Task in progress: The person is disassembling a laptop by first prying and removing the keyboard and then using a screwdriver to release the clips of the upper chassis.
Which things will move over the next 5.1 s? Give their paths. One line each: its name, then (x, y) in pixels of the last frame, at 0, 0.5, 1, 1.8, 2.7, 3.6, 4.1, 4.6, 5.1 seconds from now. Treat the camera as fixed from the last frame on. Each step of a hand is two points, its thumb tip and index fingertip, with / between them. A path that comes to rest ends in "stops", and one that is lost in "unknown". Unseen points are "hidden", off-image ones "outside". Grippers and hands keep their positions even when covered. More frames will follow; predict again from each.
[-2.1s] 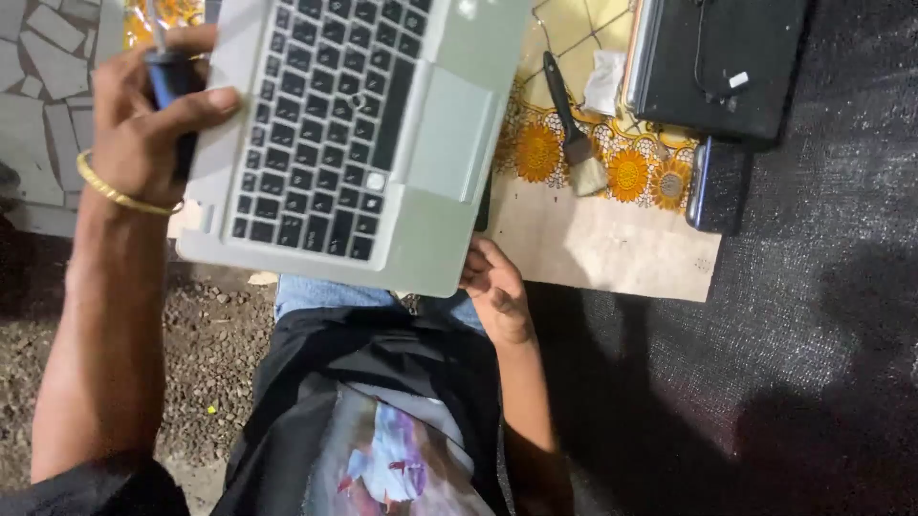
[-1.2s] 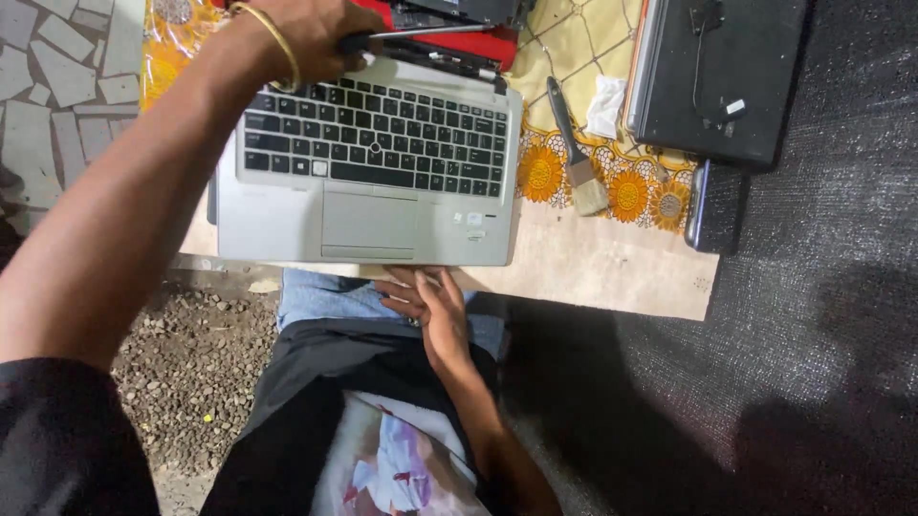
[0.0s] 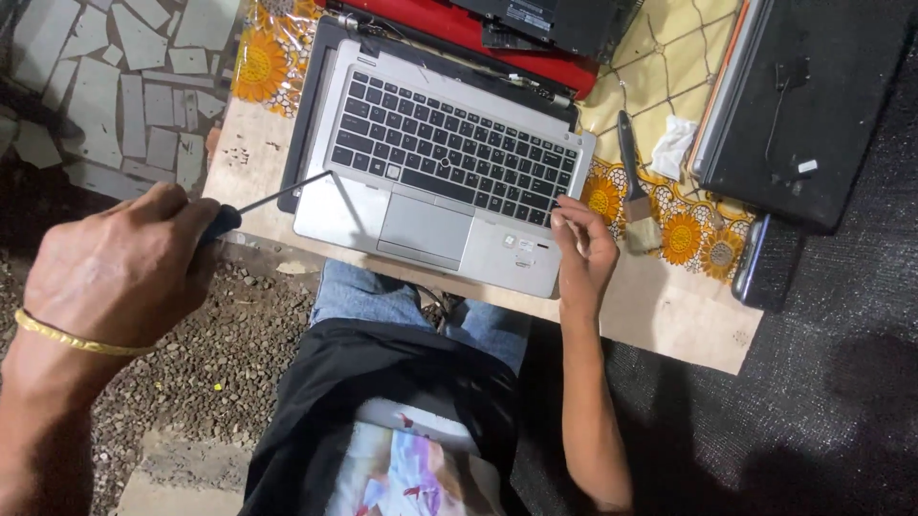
silver laptop chassis: (446, 171) (446, 171) (446, 171) (440, 167) (436, 172) (434, 170) (440, 182) (439, 185) (432, 188)
blue-handled screwdriver: (229, 216) (252, 189) (259, 172) (225, 220) (344, 237) (340, 232) (337, 231) (342, 231) (335, 234)
left hand: (219, 240)/(204, 223) (222, 206)/(218, 209) (217, 190)/(211, 198) (211, 248)/(207, 217) (340, 256)/(331, 230) (339, 251)/(334, 230) (334, 255)/(325, 227) (328, 252)/(321, 232) (322, 254)/(315, 233)
right hand: (555, 219)/(556, 213) (539, 226)/(539, 223) (562, 230)/(554, 220) (567, 186)/(588, 166) (580, 183)/(598, 165) (580, 173)/(579, 167) (584, 190)/(588, 182) (569, 234)/(588, 192) (564, 242)/(584, 197)

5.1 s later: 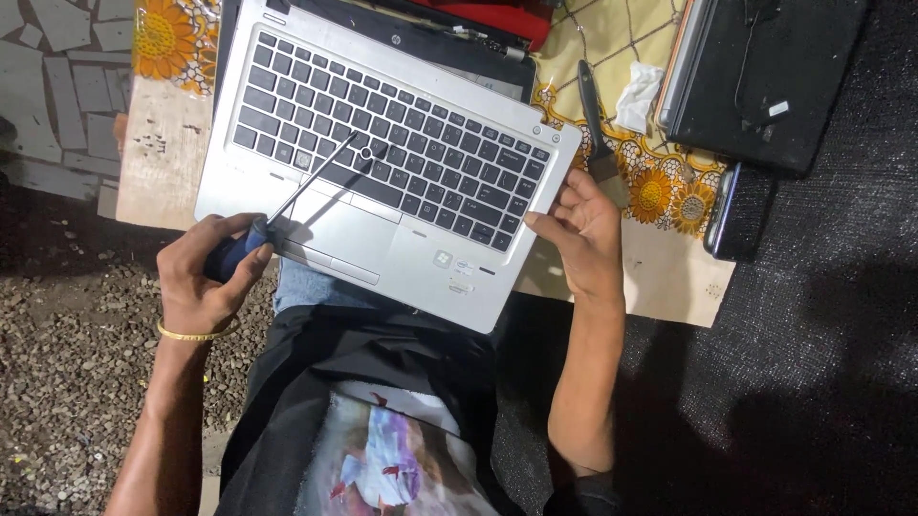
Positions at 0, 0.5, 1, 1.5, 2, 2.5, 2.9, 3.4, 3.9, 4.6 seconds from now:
silver laptop chassis: (377, 166) (372, 162) (370, 157) (365, 164) (366, 165) (364, 172) (360, 172) (353, 170) (347, 166) (360, 165)
laptop keyboard: (389, 139) (384, 136) (380, 133) (376, 143) (379, 147) (373, 152) (362, 145) (360, 144) (353, 138) (361, 140)
blue-handled screwdriver: (260, 232) (332, 262) (352, 249) (411, 175) (490, 77) stops
thin green screwdriver: hidden hidden hidden hidden hidden hidden (630, 118) (624, 196) (614, 235) (557, 163)
left hand: (266, 248)/(256, 225) (341, 286)/(334, 252) (356, 272)/(342, 242) (503, 75)/(475, 69) unknown
right hand: (523, 216)/(543, 164) (513, 207)/(535, 163) (507, 204)/(525, 164) (501, 221)/(513, 183) (500, 229)/(514, 188) (494, 226)/(510, 183) (495, 225)/(514, 211) (500, 213)/(510, 214) (502, 212)/(510, 203) (491, 219)/(507, 203)

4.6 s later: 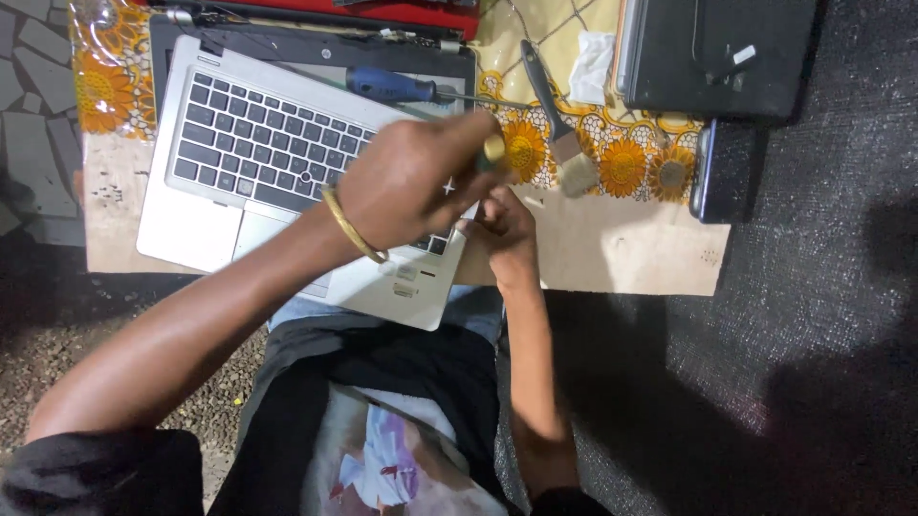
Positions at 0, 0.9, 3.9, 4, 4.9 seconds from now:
laptop keyboard: (316, 161) (319, 165) (578, 85) (655, 64) outside
thin green screwdriver: (485, 161) (338, 19) hidden outside (44, 207)
left hand: (502, 173)/(489, 160) (366, 13)/(359, 27) outside outside outside
right hand: (459, 219)/(473, 201) (453, 221)/(475, 187) (677, 174)/(705, 140) (734, 161)/(777, 126) (742, 122)/(775, 85)

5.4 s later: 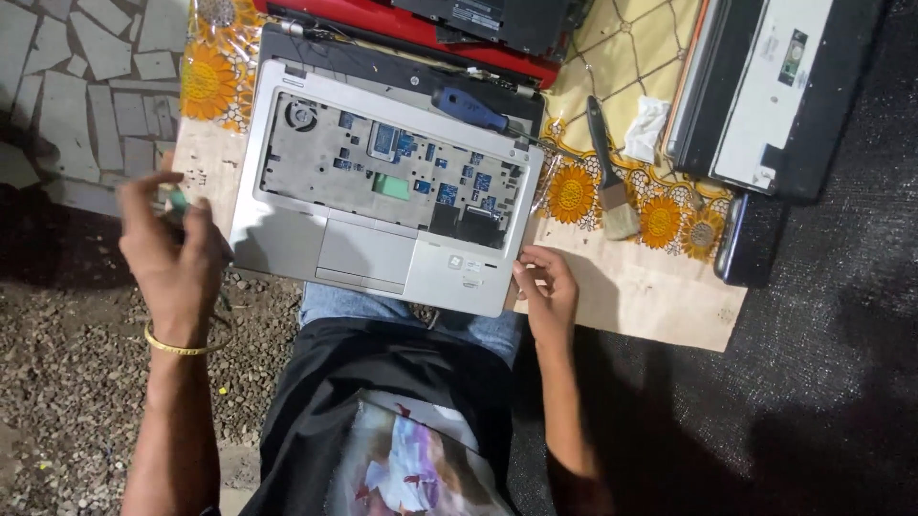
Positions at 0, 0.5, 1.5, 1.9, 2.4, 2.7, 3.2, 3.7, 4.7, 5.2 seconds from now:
silver laptop chassis: (386, 192) (385, 196) (383, 214) (384, 214) (382, 213) (379, 216) (379, 214) (375, 213) (366, 202) (511, 93)
thin green screwdriver: (178, 204) (221, 224) (255, 227) (400, 207) (386, 207) (459, 253) (480, 271) (434, 265) hidden hidden
left hand: (195, 201)/(179, 179) (237, 218)/(213, 217) (219, 223)/(243, 200) (414, 213)/(400, 202) (398, 208)/(393, 199) (465, 254)/(456, 234) (484, 281)/(482, 268) (426, 268)/(430, 256) (308, 243)/(322, 235) unknown
right hand: (515, 267)/(524, 251) (507, 264)/(517, 259) (489, 265)/(523, 224) (490, 267)/(521, 225) (493, 263)/(518, 228) (482, 256)/(514, 216) (512, 247)/(517, 225) (502, 270)/(519, 234) (580, 244)/(584, 202) (650, 198)/(571, 249)

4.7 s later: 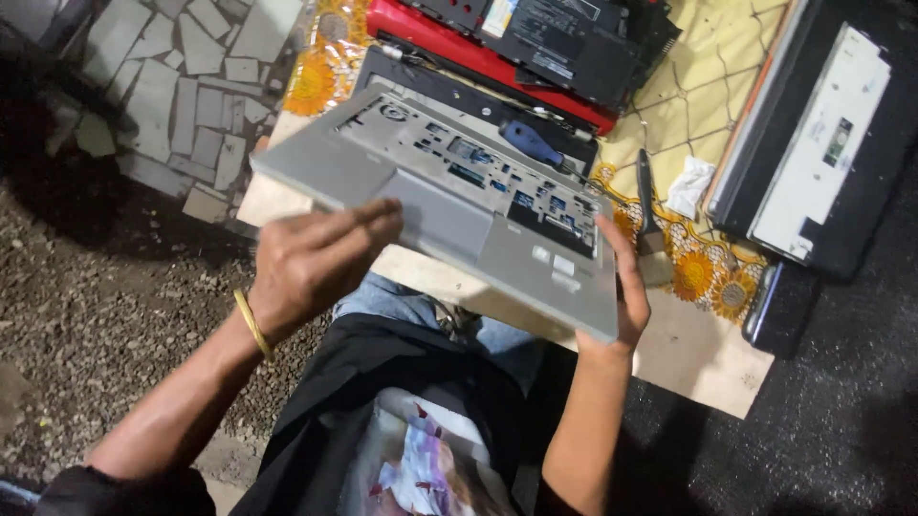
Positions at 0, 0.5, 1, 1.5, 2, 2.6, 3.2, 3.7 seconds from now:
silver laptop chassis: (452, 198) (578, 128) (526, 156) (500, 158) (490, 170) (513, 167) (510, 164) (496, 169)
thin green screwdriver: hidden hidden (445, 71) (445, 136) (438, 151) (448, 126) (445, 122) (431, 144)
right hand: (623, 276)/(632, 237) (698, 239)/(613, 279) (633, 242)/(633, 237) (608, 245)/(638, 225) (616, 236)/(642, 220) (607, 242)/(638, 224) (609, 246)/(642, 228) (605, 250)/(646, 232)

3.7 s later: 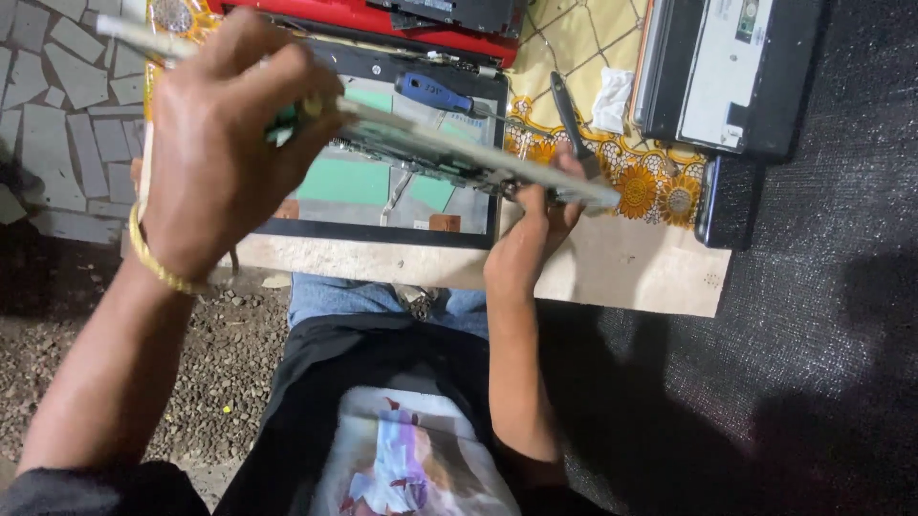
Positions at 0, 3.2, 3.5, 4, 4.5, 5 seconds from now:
silver laptop chassis: (380, 132) (411, 127) (407, 131) (403, 141) stops
thin green screwdriver: (287, 122) hidden hidden (473, 312) (512, 259) (519, 259)
right hand: (528, 190)/(562, 161) (592, 183)/(593, 142) (593, 193)/(603, 155) (610, 195)/(570, 146) (625, 210)/(549, 148) (615, 205)/(551, 147)

